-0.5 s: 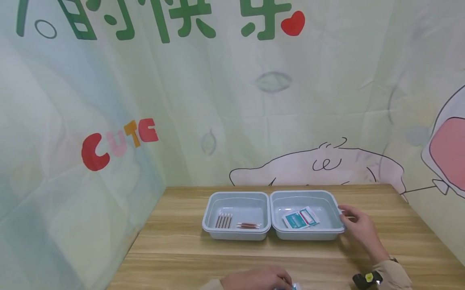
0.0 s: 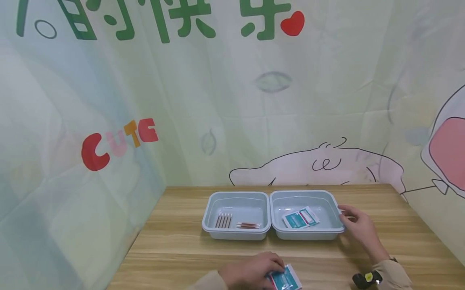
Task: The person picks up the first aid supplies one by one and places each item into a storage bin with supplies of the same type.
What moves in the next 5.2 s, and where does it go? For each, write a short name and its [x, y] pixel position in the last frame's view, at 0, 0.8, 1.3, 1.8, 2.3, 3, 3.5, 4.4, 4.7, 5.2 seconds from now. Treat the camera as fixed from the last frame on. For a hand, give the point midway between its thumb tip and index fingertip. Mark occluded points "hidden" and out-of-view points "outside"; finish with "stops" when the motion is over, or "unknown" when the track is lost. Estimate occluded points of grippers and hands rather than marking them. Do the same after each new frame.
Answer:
teal and white wipe packet: [286, 280] [281, 279] [282, 278] [283, 276] [284, 263] [283, 249] [284, 239] [287, 229] [288, 224] [300, 218]
left hand: [272, 279] [270, 275] [270, 276] [272, 271] [274, 259] [274, 244] [275, 234] [278, 224] [279, 218] [281, 216]

